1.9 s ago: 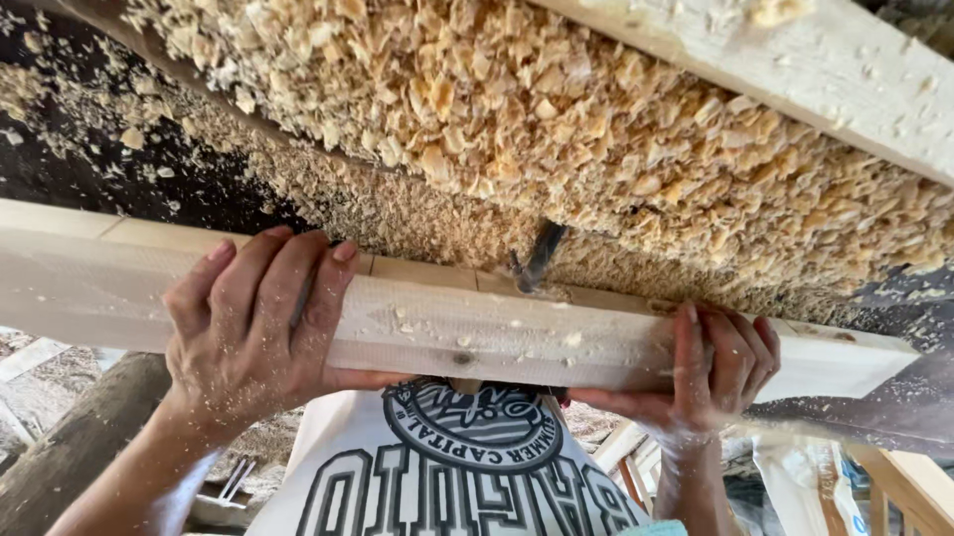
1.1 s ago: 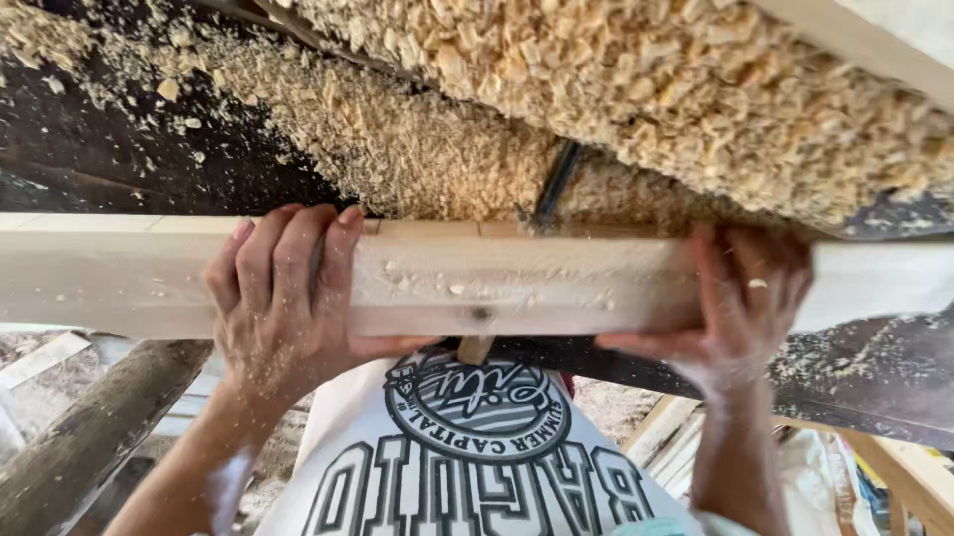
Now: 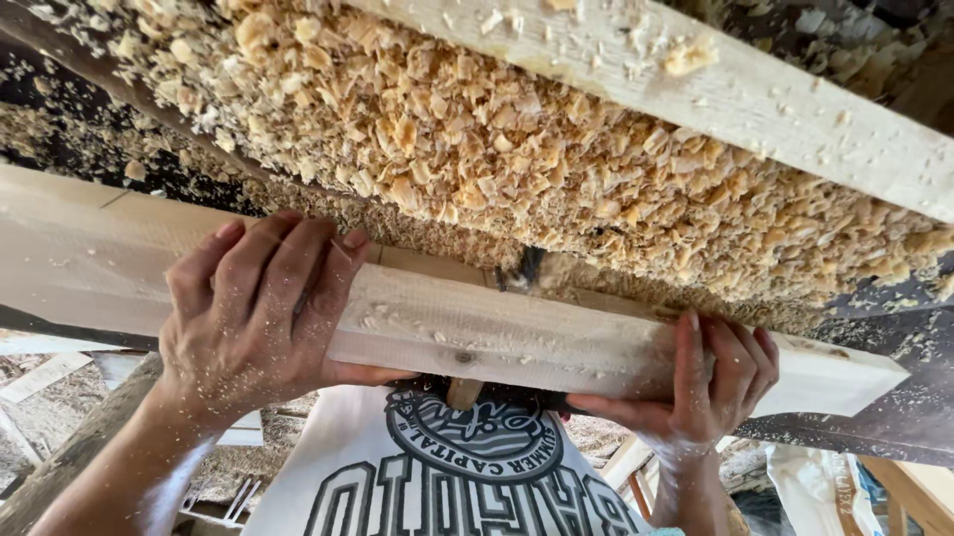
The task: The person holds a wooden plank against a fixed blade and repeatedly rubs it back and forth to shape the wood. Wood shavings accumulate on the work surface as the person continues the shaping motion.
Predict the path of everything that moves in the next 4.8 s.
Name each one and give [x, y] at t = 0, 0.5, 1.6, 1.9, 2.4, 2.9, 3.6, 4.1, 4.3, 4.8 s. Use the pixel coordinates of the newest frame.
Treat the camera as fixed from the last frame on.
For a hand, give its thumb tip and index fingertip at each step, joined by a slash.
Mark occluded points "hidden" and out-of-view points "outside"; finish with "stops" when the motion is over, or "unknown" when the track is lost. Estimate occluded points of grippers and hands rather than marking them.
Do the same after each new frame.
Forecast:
long pale wooden plank with pencil marks: [443, 320] [450, 335] [468, 316] [461, 339] [464, 341] [466, 331] [455, 332] [459, 285] [453, 319] [448, 317]
left hand: [398, 376]/[345, 237] [430, 386]/[359, 261] [441, 370]/[369, 238] [433, 376]/[369, 251] [430, 398]/[388, 266] [430, 384]/[388, 248] [426, 377]/[376, 251] [403, 355]/[353, 224] [411, 355]/[352, 221] [394, 335]/[333, 194]
right hand: [572, 400]/[681, 325] [588, 400]/[681, 315] [613, 374]/[720, 288] [605, 404]/[698, 320] [593, 406]/[695, 329] [593, 403]/[697, 326] [589, 403]/[686, 318] [590, 359]/[702, 287] [574, 385]/[676, 296] [562, 381]/[677, 292]

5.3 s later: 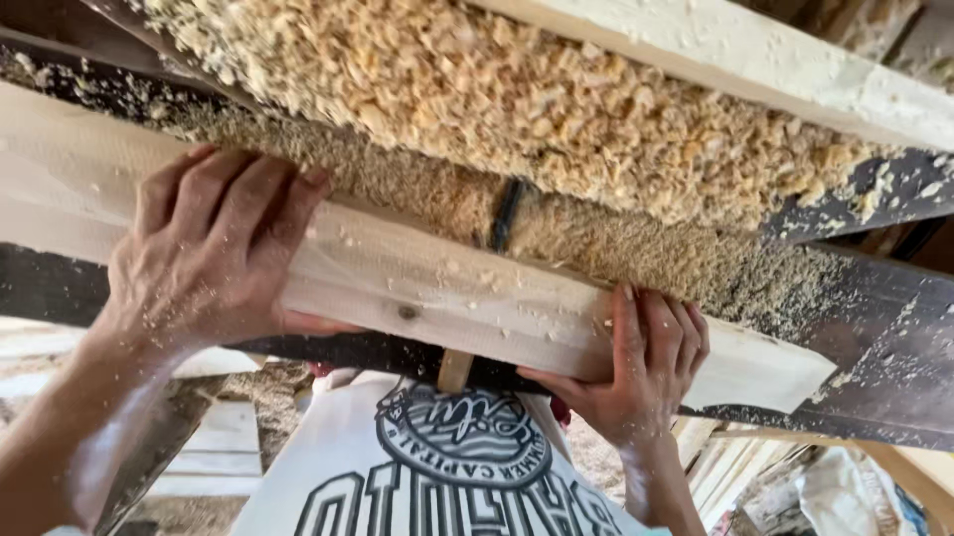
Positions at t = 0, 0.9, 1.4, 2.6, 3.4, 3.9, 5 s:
long pale wooden plank with pencil marks: [400, 280] [410, 303] [461, 338] [499, 334] [508, 352] [499, 328] [507, 347]
left hand: [356, 325]/[306, 169] [380, 348]/[329, 210] [342, 386]/[287, 254] [398, 381]/[354, 262] [404, 401]/[358, 285] [401, 371]/[354, 258] [408, 392]/[359, 276]
right hand: [523, 373]/[617, 287] [535, 373]/[619, 288] [585, 388]/[660, 320] [497, 397]/[579, 304] [500, 405]/[581, 319] [497, 385]/[582, 299] [508, 401]/[593, 317]

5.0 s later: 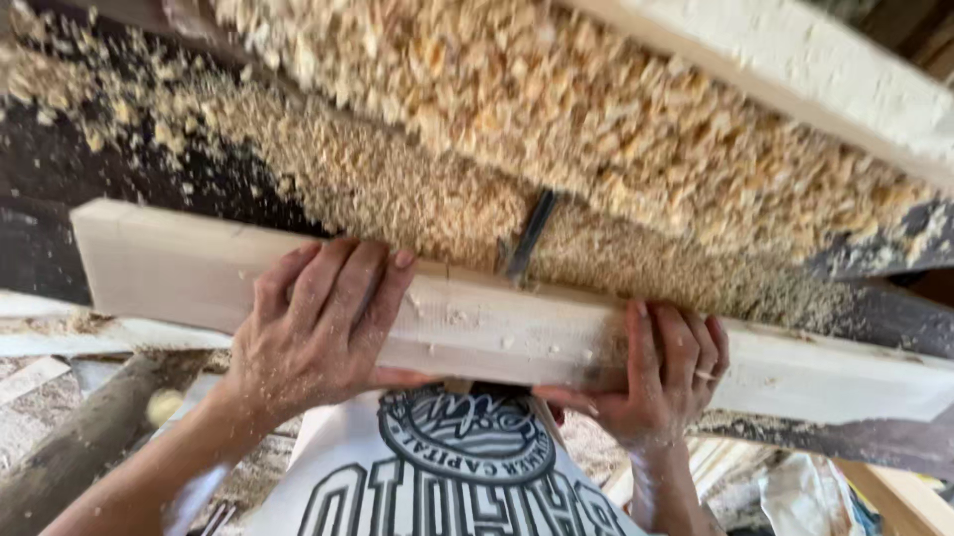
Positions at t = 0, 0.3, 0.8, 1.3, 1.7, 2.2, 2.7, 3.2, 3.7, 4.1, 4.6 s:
long pale wooden plank with pencil marks: [544, 337] [546, 331] [559, 320] [556, 337] [562, 324] [565, 332] [573, 352] [573, 335] [578, 330] [591, 339] [589, 346]
left hand: [437, 376]/[393, 251] [437, 372]/[401, 245] [440, 361]/[410, 223] [444, 389]/[403, 257] [458, 360]/[419, 239] [453, 366]/[422, 236] [461, 384]/[416, 256] [469, 370]/[429, 249] [477, 360]/[428, 239] [476, 370]/[430, 242] [477, 380]/[439, 266]
right hand: [536, 389]/[635, 309] [541, 389]/[629, 301] [541, 382]/[643, 297] [538, 385]/[642, 308] [541, 380]/[641, 298] [543, 391]/[647, 310] [551, 402]/[642, 316] [555, 385]/[653, 309] [573, 384]/[663, 299] [569, 391]/[662, 302] [561, 397]/[654, 319]

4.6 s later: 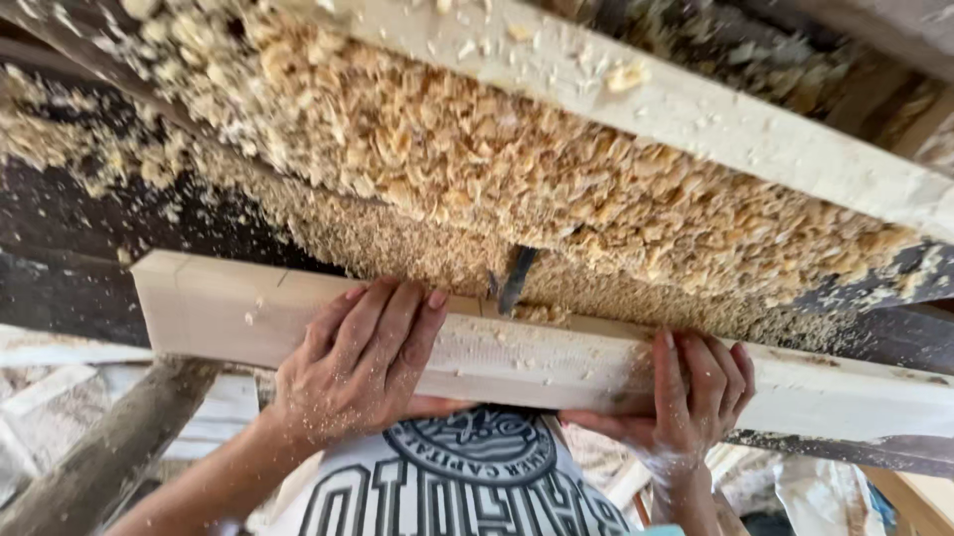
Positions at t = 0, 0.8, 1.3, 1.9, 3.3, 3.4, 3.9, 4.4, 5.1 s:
long pale wooden plank with pencil marks: [589, 368] [593, 371] [601, 373] [604, 363] [575, 343] [563, 342] [532, 330] [530, 336] [593, 347]
left hand: [475, 401]/[436, 289] [476, 390]/[440, 271] [489, 406]/[439, 289] [493, 398]/[453, 293] [436, 373]/[407, 249] [429, 377]/[400, 260] [410, 358]/[384, 226] [420, 370]/[392, 235] [440, 362]/[443, 226]
right hand: [562, 415]/[657, 338] [568, 422]/[672, 346] [578, 412]/[672, 334] [586, 409]/[677, 335] [544, 392]/[648, 305] [535, 389]/[639, 302] [522, 382]/[629, 300] [518, 394]/[621, 300] [553, 390]/[635, 307]

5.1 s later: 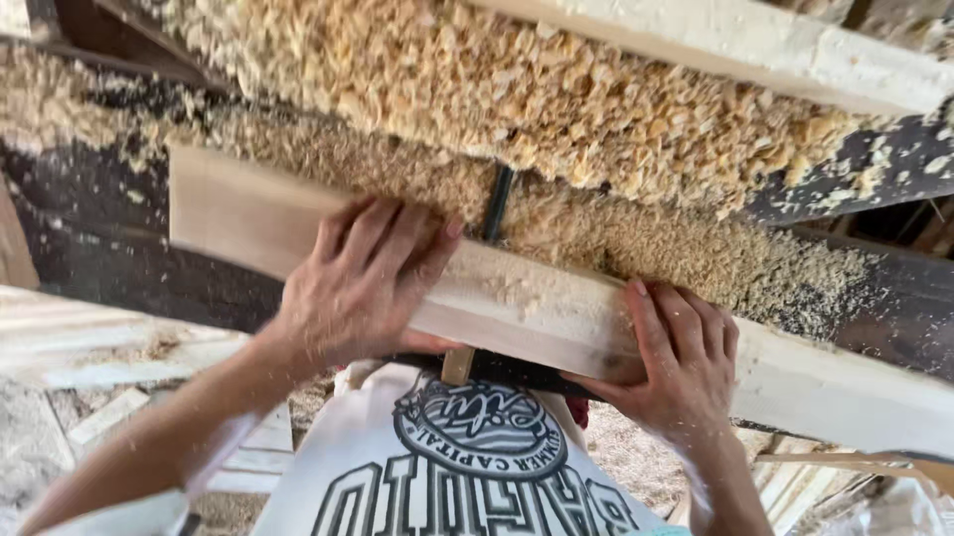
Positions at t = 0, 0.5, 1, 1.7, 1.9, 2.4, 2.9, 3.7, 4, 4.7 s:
long pale wooden plank with pencil marks: [596, 328] [574, 309] [629, 335] [687, 346] [695, 345] [693, 336] [708, 370] [706, 348] [710, 356] [706, 345]
left hand: [457, 349]/[447, 220] [446, 319]/[423, 218] [400, 361]/[352, 227] [438, 372]/[403, 269] [436, 369]/[405, 269] [438, 366]/[406, 262] [431, 378]/[398, 264] [441, 373]/[405, 263] [448, 379]/[405, 272] [451, 375]/[417, 273]
right hand: [570, 386]/[634, 290] [560, 363]/[629, 273] [581, 389]/[627, 298] [539, 400]/[619, 312] [537, 396]/[622, 310] [538, 394]/[624, 307] [549, 404]/[631, 312] [551, 398]/[639, 305] [547, 401]/[632, 314] [551, 401]/[638, 324]

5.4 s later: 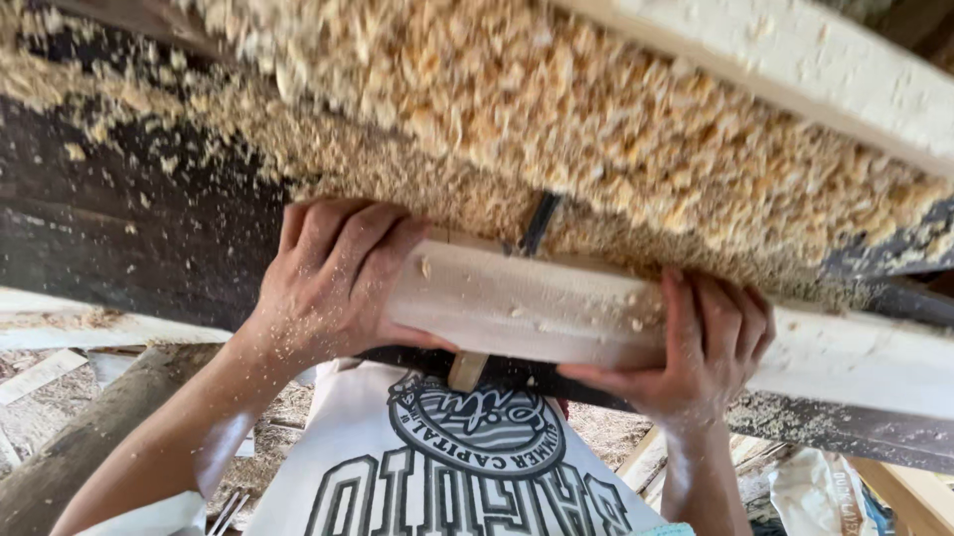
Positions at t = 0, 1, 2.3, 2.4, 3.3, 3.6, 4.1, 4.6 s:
long pale wooden plank with pencil marks: [748, 345] [748, 332] [754, 340] [755, 333] [758, 385] [757, 363] [757, 358] [778, 354]
left hand: [450, 343]/[412, 223] [456, 335]/[436, 215] [470, 360]/[452, 236] [470, 352]/[454, 229] [474, 386]/[455, 270] [474, 372]/[453, 259] [477, 348]/[466, 238] [475, 369]/[442, 245]
right hand: [559, 367]/[662, 276] [559, 368]/[667, 289] [574, 379]/[677, 301] [573, 375]/[676, 298] [578, 404]/[676, 331] [577, 386]/[680, 316] [575, 386]/[685, 315] [590, 364]/[683, 277]

